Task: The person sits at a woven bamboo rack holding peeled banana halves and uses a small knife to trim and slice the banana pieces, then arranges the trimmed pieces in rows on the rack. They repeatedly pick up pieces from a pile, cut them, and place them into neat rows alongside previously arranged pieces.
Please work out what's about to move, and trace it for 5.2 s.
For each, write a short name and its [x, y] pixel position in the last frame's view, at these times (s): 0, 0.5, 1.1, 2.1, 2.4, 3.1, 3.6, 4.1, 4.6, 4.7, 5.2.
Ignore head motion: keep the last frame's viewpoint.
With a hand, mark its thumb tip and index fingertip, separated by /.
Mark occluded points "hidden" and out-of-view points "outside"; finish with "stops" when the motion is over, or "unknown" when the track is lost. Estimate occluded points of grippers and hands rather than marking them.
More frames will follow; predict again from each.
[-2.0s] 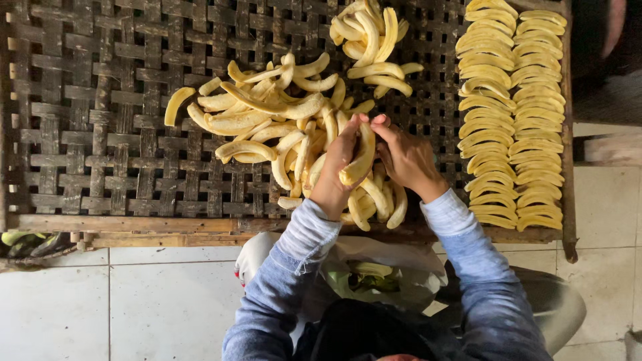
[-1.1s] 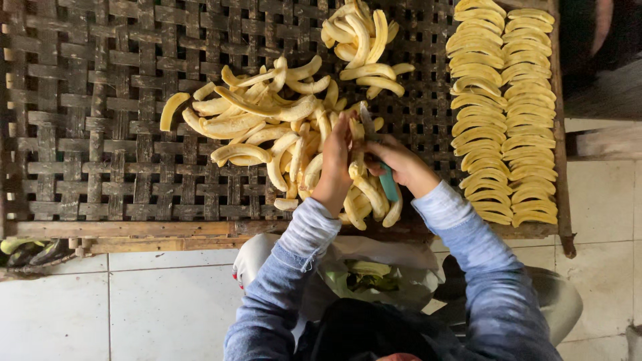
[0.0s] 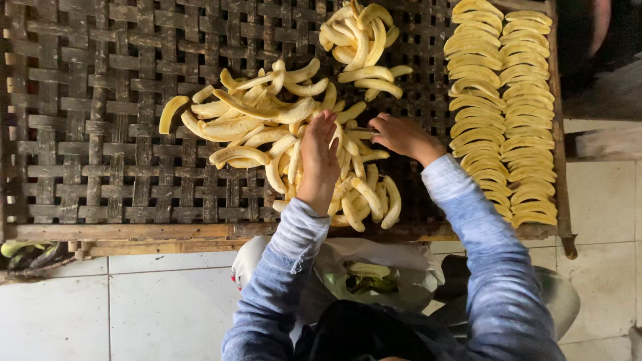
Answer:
small knife with teal handle: [402, 111] [400, 150] [351, 178] [355, 159] [357, 153] hidden hidden [374, 146] [409, 89] [398, 138] [419, 164]
peeled banana: [363, 134] [375, 122] [311, 136] [322, 133] [336, 133] [347, 148] [356, 147] [354, 141] [367, 57] stops
peeled banana: [394, 202] [394, 202] [394, 202] [394, 202] [394, 202] [394, 202] [394, 202] [394, 202] [394, 202] [394, 202] [402, 186]
left hand: [317, 119]/[326, 110] [344, 112]/[354, 108] [272, 114]/[281, 93] [294, 110]/[303, 102] [305, 103]/[323, 101] [327, 115]/[339, 117] [342, 116]/[359, 104] [325, 117]/[333, 103] [312, 117]/[317, 107] [318, 120]/[325, 108] [370, 129]/[380, 122]
right hand: [377, 140]/[377, 128] [392, 132]/[382, 137] [354, 187]/[350, 162] [345, 159]/[342, 137] [358, 165]/[355, 142] [356, 151]/[352, 127] [373, 132]/[377, 107] [358, 134]/[360, 144] [377, 97]/[392, 92] [382, 150]/[395, 149] [401, 168]/[410, 165]

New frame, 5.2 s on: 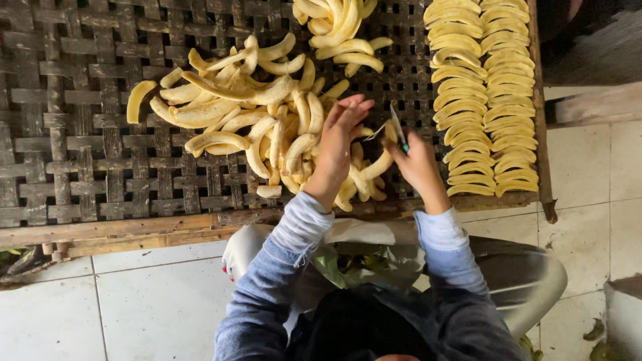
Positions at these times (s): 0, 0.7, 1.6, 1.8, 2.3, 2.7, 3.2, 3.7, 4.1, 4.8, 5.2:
small knife with teal handle: [402, 138] [350, 168] [370, 129] [377, 131] [323, 147] [346, 144] [333, 143] [399, 91] [427, 59] [361, 143] [335, 163]
peeled banana: [383, 160] [325, 105] [307, 99] [303, 101] [298, 99] [299, 103] [302, 104] [327, 118] [330, 130] [315, 111] [298, 111]
left hand: [350, 105]/[360, 97] [281, 92]/[312, 75] [294, 82]/[310, 56] [289, 83]/[307, 63] [281, 89]/[296, 69] [282, 89]/[301, 69] [284, 90]/[302, 71] [330, 87]/[345, 60] [325, 83]/[356, 74] [285, 85]/[304, 61] [266, 87]/[281, 77]
right hand: [385, 144]/[394, 140] [354, 172]/[354, 146] [373, 136]/[368, 118] [376, 141]/[373, 117] [336, 158]/[325, 138] [346, 151]/[340, 128] [344, 149]/[332, 131] [405, 103]/[401, 81] [430, 73]/[429, 49] [364, 150]/[365, 120] [340, 171]/[336, 145]

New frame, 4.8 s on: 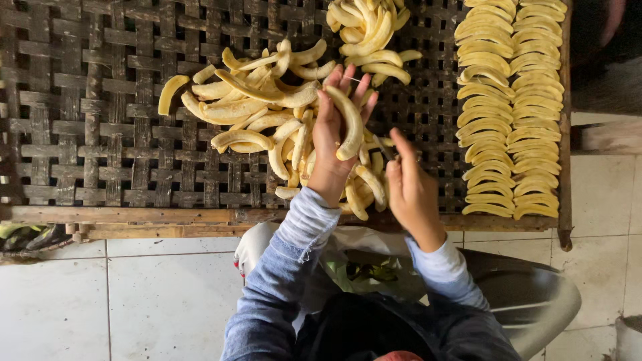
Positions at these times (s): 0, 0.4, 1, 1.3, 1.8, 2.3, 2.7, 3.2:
small knife with teal handle: [389, 154] [361, 172] [362, 165] [368, 157] [378, 145] [385, 135] [392, 106] [376, 169]
peeled banana: [351, 120] [337, 120] [338, 121] [345, 123] [366, 140] [364, 138] [373, 102] [391, 41]
left hand: [318, 91]/[338, 69] [301, 92]/[317, 83] [308, 93]/[322, 88] [319, 94]/[330, 90] [351, 105]/[363, 104] [340, 104]/[360, 93] [313, 96]/[325, 78] [323, 96]/[324, 93]
right hand: [392, 162]/[395, 132] [366, 180]/[365, 154] [363, 169]/[363, 142] [363, 155]/[363, 128] [377, 134]/[374, 109] [376, 119]/[376, 126] [370, 96]/[376, 98] [366, 175]/[376, 165]

